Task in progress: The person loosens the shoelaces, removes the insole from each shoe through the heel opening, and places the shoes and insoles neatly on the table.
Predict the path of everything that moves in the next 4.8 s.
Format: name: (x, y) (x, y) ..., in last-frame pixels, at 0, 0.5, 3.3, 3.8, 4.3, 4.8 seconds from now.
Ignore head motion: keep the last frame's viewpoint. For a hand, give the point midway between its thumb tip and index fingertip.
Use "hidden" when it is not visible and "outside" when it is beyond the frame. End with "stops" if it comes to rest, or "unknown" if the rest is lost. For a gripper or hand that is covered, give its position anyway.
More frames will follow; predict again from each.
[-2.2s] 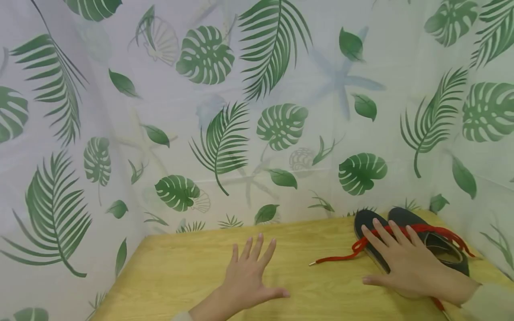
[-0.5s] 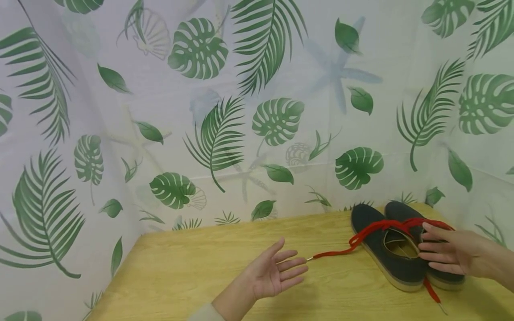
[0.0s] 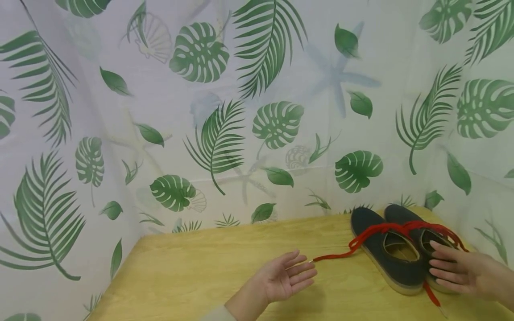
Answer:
navy shoe with red laces: (387, 249) (387, 249) (385, 245) (377, 246) (368, 249) (358, 253)
left hand: (307, 247) (322, 251) (379, 248) (371, 251) (363, 255) (356, 260)

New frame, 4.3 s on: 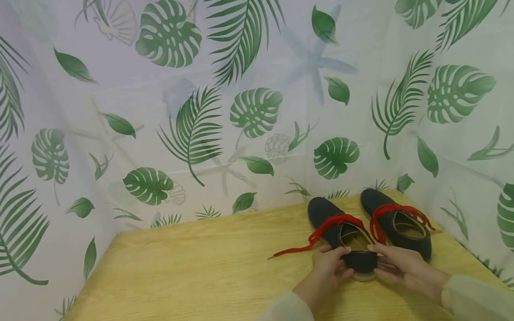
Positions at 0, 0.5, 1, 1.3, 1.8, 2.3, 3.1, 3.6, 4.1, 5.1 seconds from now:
navy shoe with red laces: (342, 235) (333, 240) (326, 244) (321, 248) (315, 253) (308, 258) (308, 258) (310, 259) (310, 260) (304, 264)
left hand: (341, 240) (334, 244) (326, 249) (321, 252) (315, 257) (307, 262) (307, 263) (295, 231) (300, 241) unknown
right hand: (370, 238) (362, 242) (352, 246) (346, 249) (342, 257) (336, 263) (328, 270) (330, 265) (334, 269) (336, 267)

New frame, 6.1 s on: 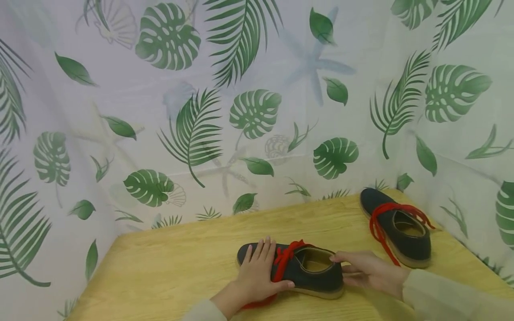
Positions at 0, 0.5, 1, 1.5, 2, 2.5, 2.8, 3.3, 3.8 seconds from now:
navy shoe with red laces: (292, 269) (286, 271) (282, 279) (281, 283) stops
red shoelace: (286, 255) (286, 255) (286, 255) (286, 255) (269, 275) (265, 271) (268, 272) (263, 263) (265, 265)
left hand: (290, 251) (284, 260) (281, 270) (275, 274) (262, 279) (252, 285) (251, 302) (234, 250) (225, 244)

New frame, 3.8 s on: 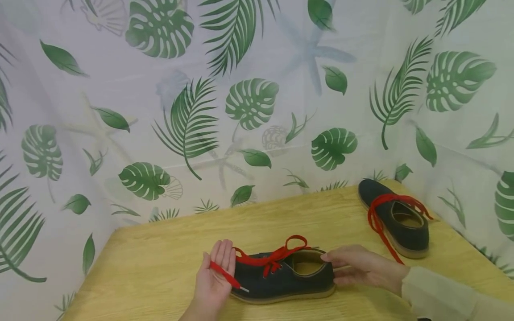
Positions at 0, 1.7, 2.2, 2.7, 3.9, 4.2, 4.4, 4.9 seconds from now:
red shoelace: (261, 261) hidden hidden (243, 273) (243, 273) (243, 273) (243, 273) (251, 269)

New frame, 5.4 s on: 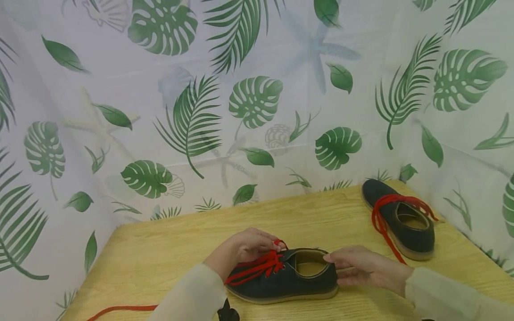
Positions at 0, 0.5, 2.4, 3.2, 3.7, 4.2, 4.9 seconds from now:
red shoelace: (257, 266) (259, 259) (226, 266) (224, 274) stops
left hand: (286, 235) (274, 213) (133, 240) (144, 268) (168, 244) (193, 244) (233, 250)

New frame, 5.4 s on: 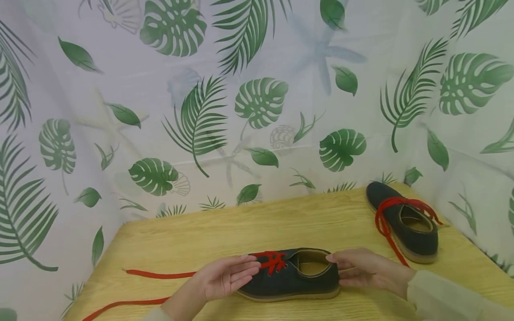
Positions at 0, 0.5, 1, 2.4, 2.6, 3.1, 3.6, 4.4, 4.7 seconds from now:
red shoelace: (261, 259) (261, 259) (227, 261) (230, 267) stops
left hand: (261, 250) (283, 253) (291, 253) (288, 253) (286, 254) (291, 251) (287, 250) (291, 249) (283, 244)

